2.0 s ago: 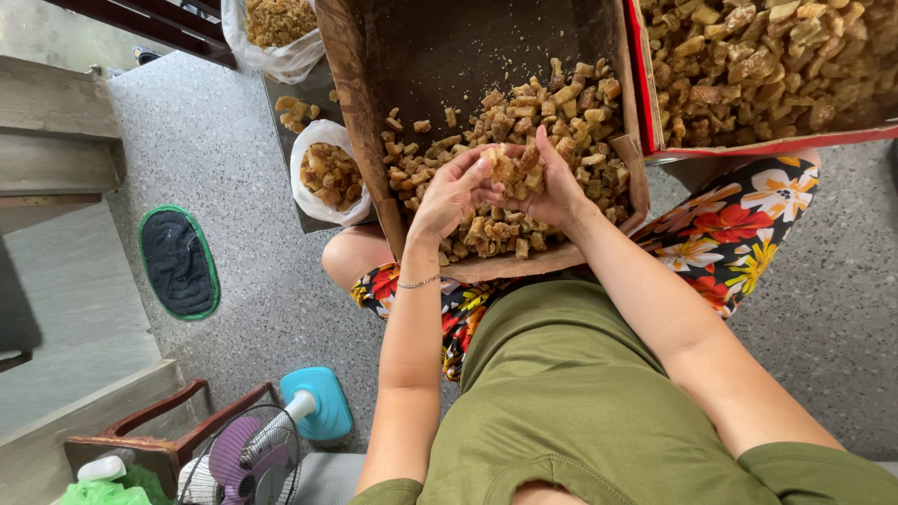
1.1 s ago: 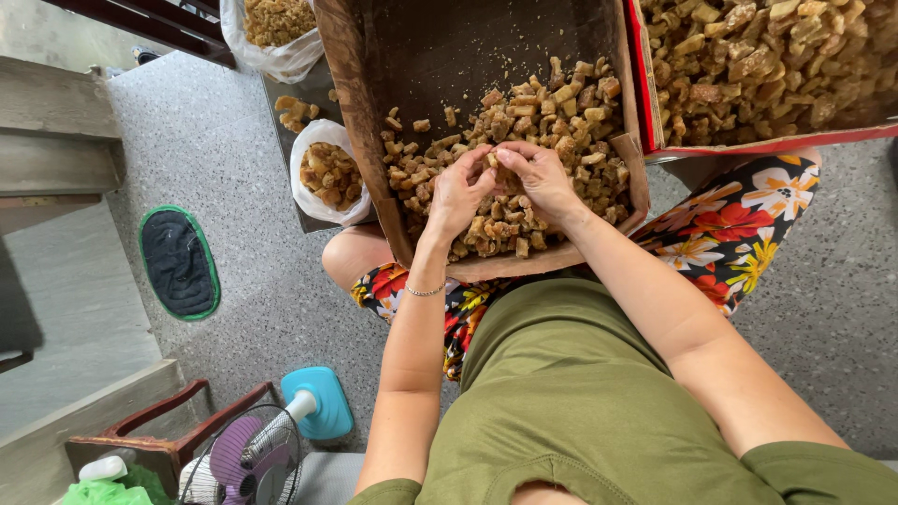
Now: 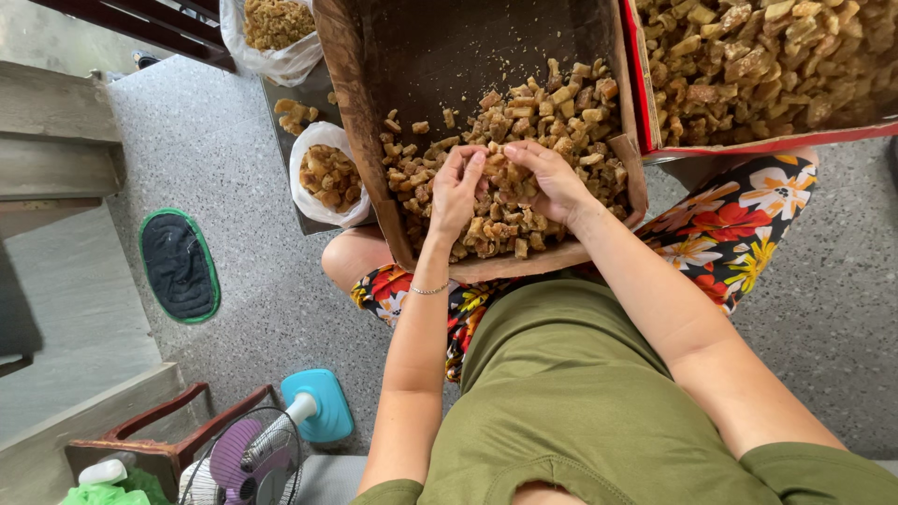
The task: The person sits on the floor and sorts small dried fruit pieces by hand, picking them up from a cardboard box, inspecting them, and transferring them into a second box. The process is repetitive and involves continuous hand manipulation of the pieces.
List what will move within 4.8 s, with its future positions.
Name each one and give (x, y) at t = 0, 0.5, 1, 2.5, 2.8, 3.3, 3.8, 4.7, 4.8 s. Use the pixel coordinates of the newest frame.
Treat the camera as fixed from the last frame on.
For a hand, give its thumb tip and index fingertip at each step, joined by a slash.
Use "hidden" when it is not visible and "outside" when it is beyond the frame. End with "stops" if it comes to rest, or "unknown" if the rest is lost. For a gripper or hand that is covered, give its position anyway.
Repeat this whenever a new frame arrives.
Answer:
left hand: (480, 156)/(488, 153) (489, 162)/(499, 156) (482, 156)/(485, 157) (486, 175)/(484, 160) (537, 153)/(532, 120) (526, 194)/(529, 157) (513, 172)/(510, 128) (426, 142)/(464, 133) (437, 146)/(467, 137)
right hand: (511, 150)/(506, 153) (515, 150)/(502, 150) (510, 155)/(497, 146) outside (668, 21)/(663, 13) (597, 109)/(594, 101) (546, 121)/(504, 138) (550, 131)/(508, 129) (550, 135)/(511, 133)

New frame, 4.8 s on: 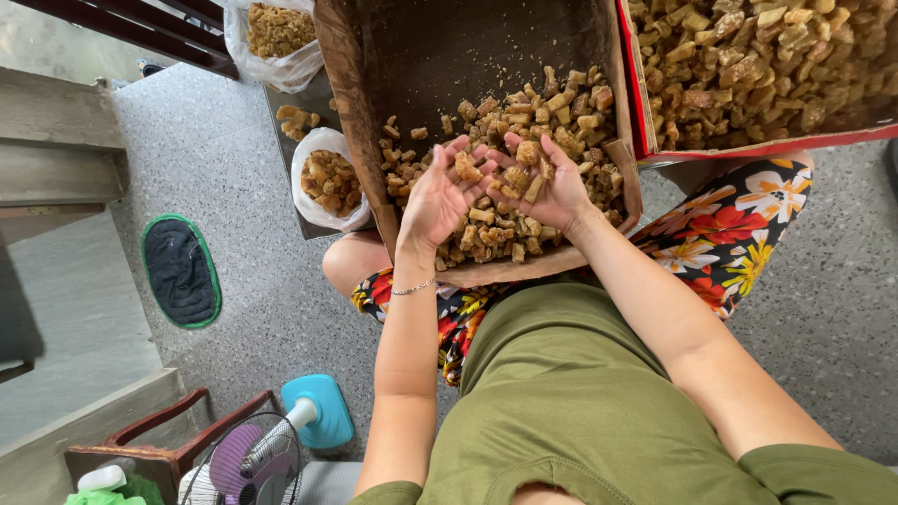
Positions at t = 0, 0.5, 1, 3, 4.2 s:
left hand: (435, 150)/(465, 141) (493, 179)/(485, 152) (473, 162)/(479, 152) (490, 159)/(477, 128) (490, 178)/(492, 128)
right hand: (548, 140)/(509, 138) (524, 143)/(489, 160) (514, 156)/(507, 148) outside (532, 136)/(495, 153)

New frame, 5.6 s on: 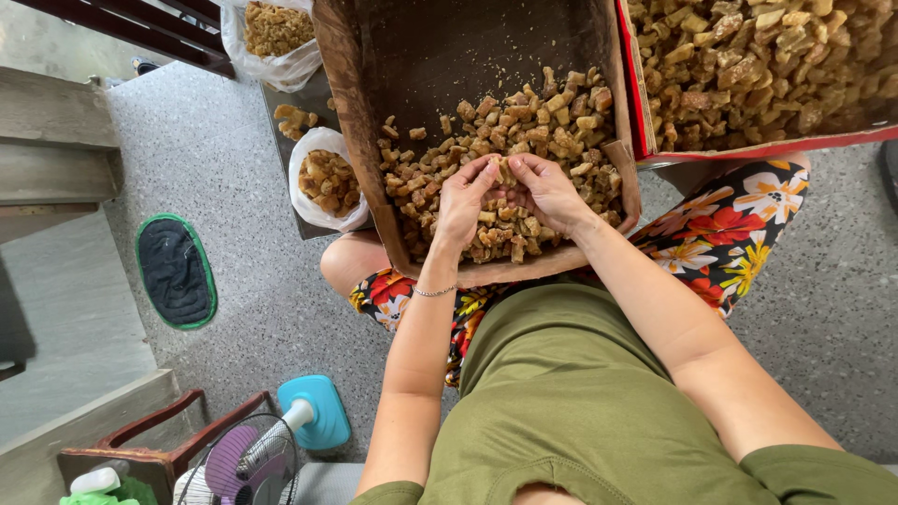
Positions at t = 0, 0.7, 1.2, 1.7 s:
handful of dried fruit pieces: (505, 175) (515, 170) (584, 151) (564, 158)
left hand: (490, 164)/(500, 155) (494, 155)/(510, 134) (522, 206)/(505, 155) (496, 219)/(493, 172)
right hand: (519, 157)/(504, 168) (543, 129)/(504, 156) (618, 113)/(577, 124) (593, 122)/(561, 125)

